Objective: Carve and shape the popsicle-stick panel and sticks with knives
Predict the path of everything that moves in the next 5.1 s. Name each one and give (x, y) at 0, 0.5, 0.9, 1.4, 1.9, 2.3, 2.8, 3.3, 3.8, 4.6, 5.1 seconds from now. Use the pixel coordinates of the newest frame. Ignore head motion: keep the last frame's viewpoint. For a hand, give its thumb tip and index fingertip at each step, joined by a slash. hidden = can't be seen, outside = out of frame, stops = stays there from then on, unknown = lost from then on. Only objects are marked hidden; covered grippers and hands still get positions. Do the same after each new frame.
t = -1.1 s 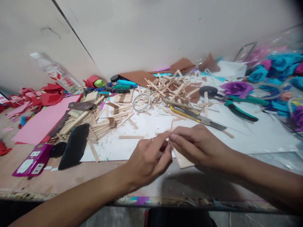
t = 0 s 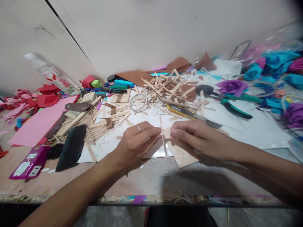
narrow wooden popsicle stick: (163, 134) (165, 136) (165, 135) (166, 136) (173, 130) (170, 140) (168, 137) (167, 134) (153, 133) (167, 136) (168, 136)
flat wooden popsicle stick: (167, 132) (168, 132) (168, 134) (169, 134) (170, 128) (169, 136) (171, 134) (176, 129) (195, 111) hidden hidden
left hand: (158, 136)/(162, 133) (160, 138)/(165, 136) (161, 137)/(166, 137) (162, 138)/(166, 138) (171, 146)/(175, 121) (176, 165)/(174, 112) (174, 152)/(173, 117) (171, 149)/(170, 118) (161, 144)/(158, 113) (172, 159)/(165, 118) (164, 138)/(164, 136)
right hand: (171, 131)/(180, 143) (170, 133)/(180, 145) (170, 134)/(180, 145) (171, 134)/(181, 145) (175, 127)/(184, 140) (171, 137)/(180, 148) (176, 133)/(188, 143) (181, 128)/(194, 136) (200, 106)/(219, 119) (167, 141)/(172, 146) (169, 136)/(170, 140)

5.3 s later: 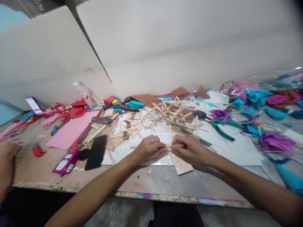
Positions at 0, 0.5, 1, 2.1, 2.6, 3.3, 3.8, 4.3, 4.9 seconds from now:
left hand: (166, 150)/(165, 148) (107, 140)/(100, 133) (106, 142)/(95, 136) unknown
right hand: (173, 147)/(175, 151) (173, 146)/(176, 150) (172, 147)/(174, 150) (172, 146)/(172, 149) (172, 143)/(168, 141) unknown

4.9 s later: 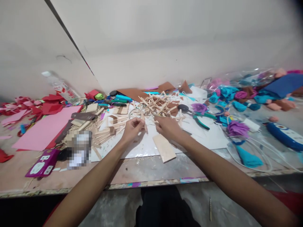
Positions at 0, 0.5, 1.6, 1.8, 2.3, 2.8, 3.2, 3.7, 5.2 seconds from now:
narrow wooden popsicle stick: hidden hidden (149, 123) (149, 123) (149, 125) (149, 125) (148, 125) (120, 110) hidden
left hand: (147, 121)/(143, 124) (147, 125)/(143, 121) (151, 127)/(148, 125) (152, 127)/(148, 126) (153, 127)/(150, 128) (152, 129)/(149, 129) (152, 127)/(148, 128) (125, 110)/(125, 115) (147, 129)/(147, 123)

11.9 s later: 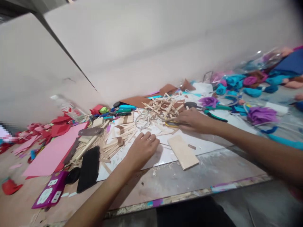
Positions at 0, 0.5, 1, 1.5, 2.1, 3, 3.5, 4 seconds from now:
light wooden popsicle stick: (164, 146) (166, 144) (169, 142) (172, 140) (178, 146) (176, 142) (169, 134) (169, 134)
olive-handled carving knife: hidden hidden hidden (175, 126) (187, 110) (194, 121) (195, 123) (195, 126)
left hand: (154, 143)/(156, 145) (168, 149)/(174, 144) (172, 156)/(173, 146) (174, 160)/(175, 148) (177, 171)/(182, 154) (176, 161)/(184, 156) (154, 140)/(157, 137) (134, 134)/(136, 137)

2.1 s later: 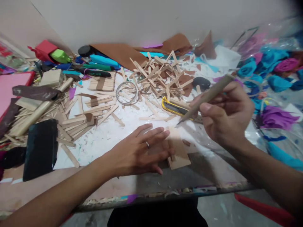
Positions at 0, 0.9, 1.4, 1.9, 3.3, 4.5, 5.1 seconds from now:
light wooden popsicle stick: (171, 146) (170, 141) (165, 132) stops
tan wooden popsicle stick: hidden hidden hidden hidden (179, 143) (170, 137) (167, 136)
olive-handled carving knife: (206, 99) (210, 121) (208, 123) (205, 125) (191, 122) (186, 120) (184, 125)
left hand: (161, 170)/(171, 152) (162, 158)/(173, 156) (139, 129)/(144, 124) (109, 113)/(114, 116) (172, 167)/(175, 158) (167, 173)/(175, 157) (165, 173)/(174, 155)
right hand: (199, 106)/(214, 97) (197, 100)/(212, 111) unknown

